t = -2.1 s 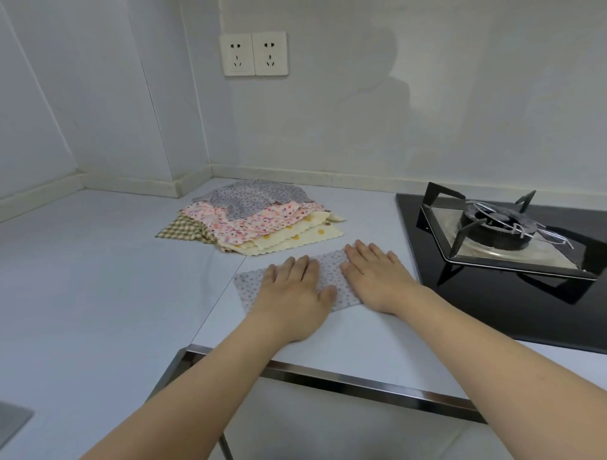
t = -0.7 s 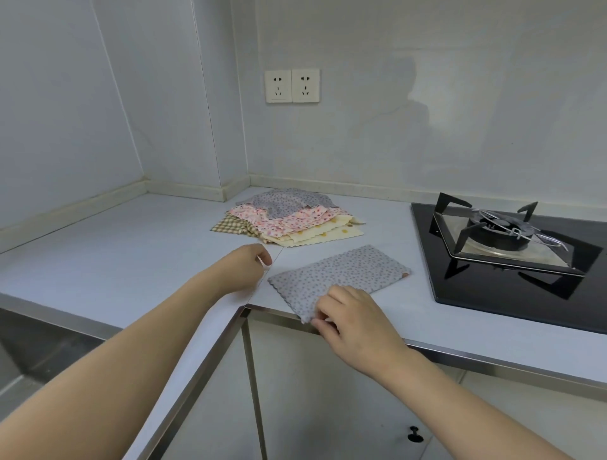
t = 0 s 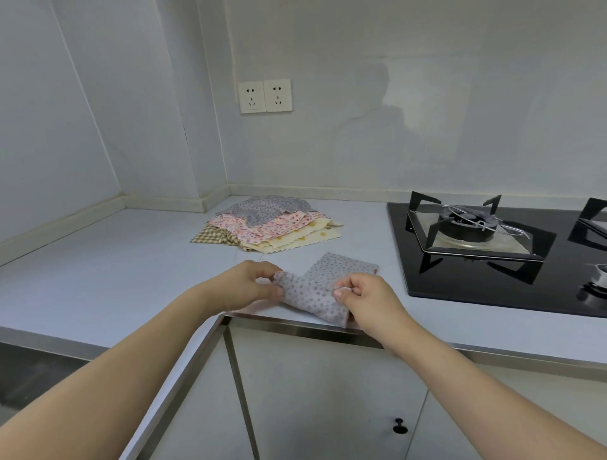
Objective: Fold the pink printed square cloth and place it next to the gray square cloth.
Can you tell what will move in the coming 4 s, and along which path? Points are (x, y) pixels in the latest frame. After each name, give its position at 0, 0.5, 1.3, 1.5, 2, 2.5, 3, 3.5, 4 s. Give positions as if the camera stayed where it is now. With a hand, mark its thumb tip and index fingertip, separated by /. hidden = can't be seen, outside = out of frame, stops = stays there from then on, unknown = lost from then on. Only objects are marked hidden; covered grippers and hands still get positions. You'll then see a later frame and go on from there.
gray dotted square cloth: (324, 287) (341, 270) (341, 267) (341, 272) (342, 263) (339, 263) (337, 274) (336, 273) (337, 281)
left hand: (285, 291)/(289, 286) (320, 243)/(313, 255) (315, 253)/(311, 254) (318, 252)/(313, 250) (355, 287)/(347, 282) (337, 285)/(335, 274) (302, 253)/(302, 252) (315, 268)/(305, 272) (320, 276)/(316, 271)
right hand: (335, 288)/(332, 294) (366, 250)/(368, 257) (365, 261)/(380, 263) (363, 259)/(376, 262) (359, 263)/(368, 266) (367, 268)/(360, 266) (361, 258)/(364, 262) (333, 285)/(357, 260) (358, 285)/(368, 280)

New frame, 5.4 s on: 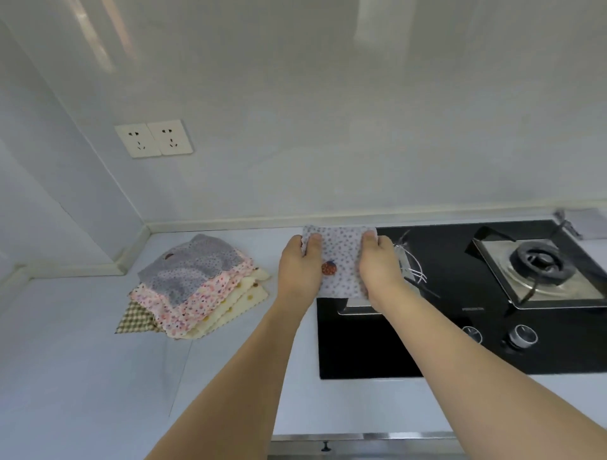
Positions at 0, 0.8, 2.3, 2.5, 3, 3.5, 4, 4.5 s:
gray dotted square cloth: (340, 262) (528, 233) (583, 224) (581, 222) (581, 222) (581, 222) (581, 222) hidden
left hand: (314, 231)/(317, 250) (530, 211)/(531, 216) (587, 207)/(570, 205) (598, 204)/(582, 197) (570, 191)/(556, 175) (473, 205)/(458, 189) (319, 222)/(309, 209) (184, 251)/(185, 238)
right hand: (372, 228)/(365, 238) (576, 197)/(558, 211) outside outside outside (531, 205)/(521, 184) (365, 216)/(358, 196) (254, 243)/(248, 230)

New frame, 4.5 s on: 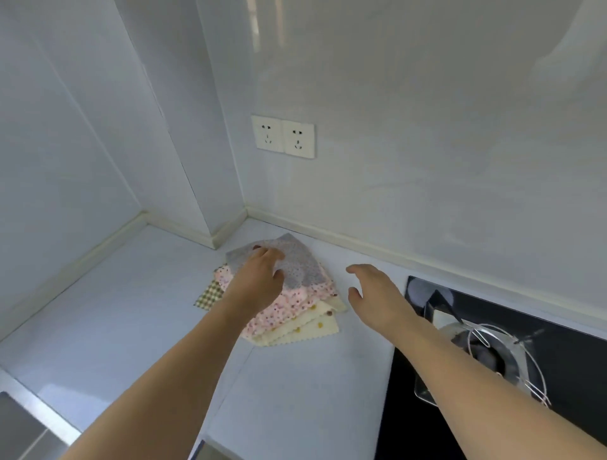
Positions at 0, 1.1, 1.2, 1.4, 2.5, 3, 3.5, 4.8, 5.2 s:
gray dotted square cloth: (283, 260) (288, 256) (289, 262) (288, 299) (296, 383) (304, 381) (311, 374) (333, 408) (317, 412)
left hand: (280, 268)/(284, 252) (248, 270)/(252, 271) (241, 275)/(244, 276) (216, 294)/(227, 296) (239, 437)/(249, 427) (270, 433)/(270, 429) (265, 391)/(267, 400) (280, 445)/(281, 453) outside
right hand: (352, 286)/(348, 266) (301, 272)/(300, 270) (305, 277)/(302, 276) (301, 315)/(303, 313) (331, 437)/(322, 434) (309, 451)/(313, 424) (298, 450)/(321, 402) (326, 427)/(321, 434) (304, 434)/(317, 436)

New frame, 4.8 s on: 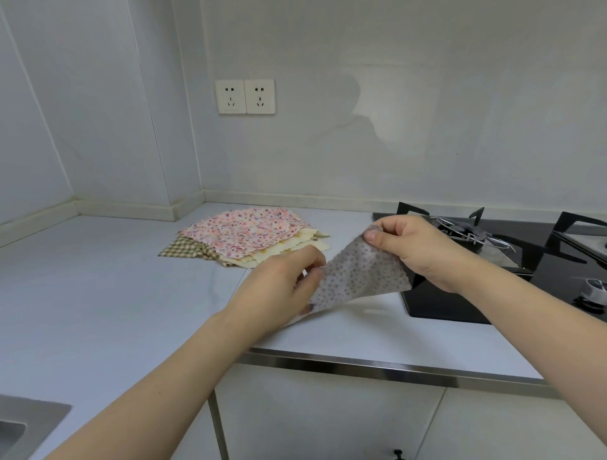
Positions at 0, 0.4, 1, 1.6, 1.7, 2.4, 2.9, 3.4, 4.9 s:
gray dotted square cloth: (353, 277) (339, 279) (347, 259) (333, 259) (334, 260) (343, 262) (341, 289) (307, 292) (306, 292)
left hand: (321, 268)/(323, 274) (336, 271)/(337, 278) (327, 261)/(326, 274) (304, 241)/(289, 249) (307, 244)/(291, 253) (293, 234)/(278, 243) (314, 268)/(295, 282) (267, 280)/(250, 294) (293, 307)/(267, 284)
right hand: (362, 233)/(359, 244) (348, 221)/(360, 224) (358, 202)/(357, 206) (364, 201)/(369, 205) (368, 203)/(373, 206) (385, 200)/(386, 203) (375, 214)/(375, 214) (330, 243)/(326, 238) (331, 269)/(328, 252)

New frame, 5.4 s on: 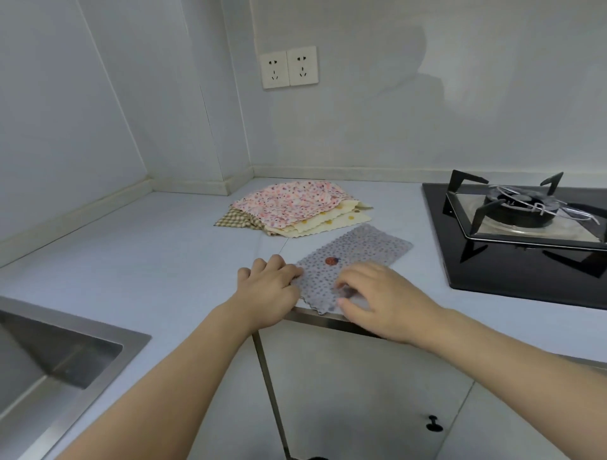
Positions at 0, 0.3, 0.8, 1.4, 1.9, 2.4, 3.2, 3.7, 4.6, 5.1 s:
gray dotted square cloth: (346, 263) (337, 273) (343, 267) (359, 267) (358, 265) (356, 265) (358, 258) (354, 260) (347, 268) (355, 270)
left hand: (293, 284)/(303, 264) (286, 311)/(294, 298) (318, 235)/(317, 247) (341, 234)/(338, 236) (333, 231)/(330, 237) (332, 234)/(319, 232) (349, 272)/(346, 262) (355, 291)/(338, 265) (339, 238)/(337, 242) (357, 244)/(354, 233)
right hand: (340, 298)/(339, 291) (338, 323)/(345, 319) (364, 244)/(376, 261) (380, 248)/(400, 253) (373, 245)/(385, 250) (373, 247)/(387, 251) (387, 261)/(392, 265) (390, 256)/(386, 246) (361, 261)/(368, 250) (371, 267)/(383, 245)

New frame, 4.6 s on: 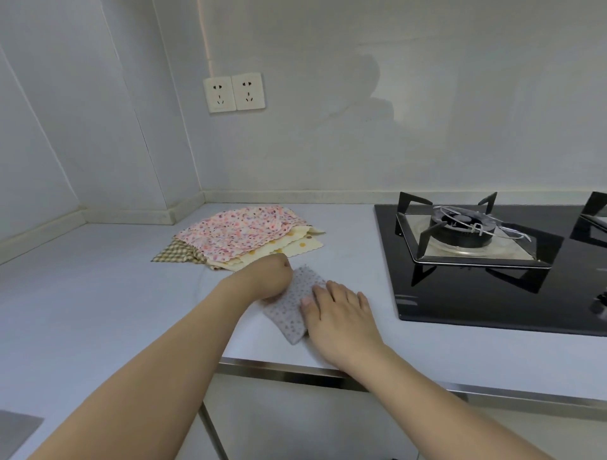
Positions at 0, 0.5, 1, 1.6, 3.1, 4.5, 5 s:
gray dotted square cloth: (296, 303) (302, 305) (324, 284) (347, 195) outside outside outside
left hand: (287, 270)/(286, 273) (301, 278)/(299, 266) (319, 230)/(314, 242) (318, 138)/(320, 155) outside outside outside/(593, 85)
right hand: (306, 296)/(317, 281) (318, 302)/(332, 276) (351, 260)/(335, 254) (374, 145)/(367, 164) outside outside outside

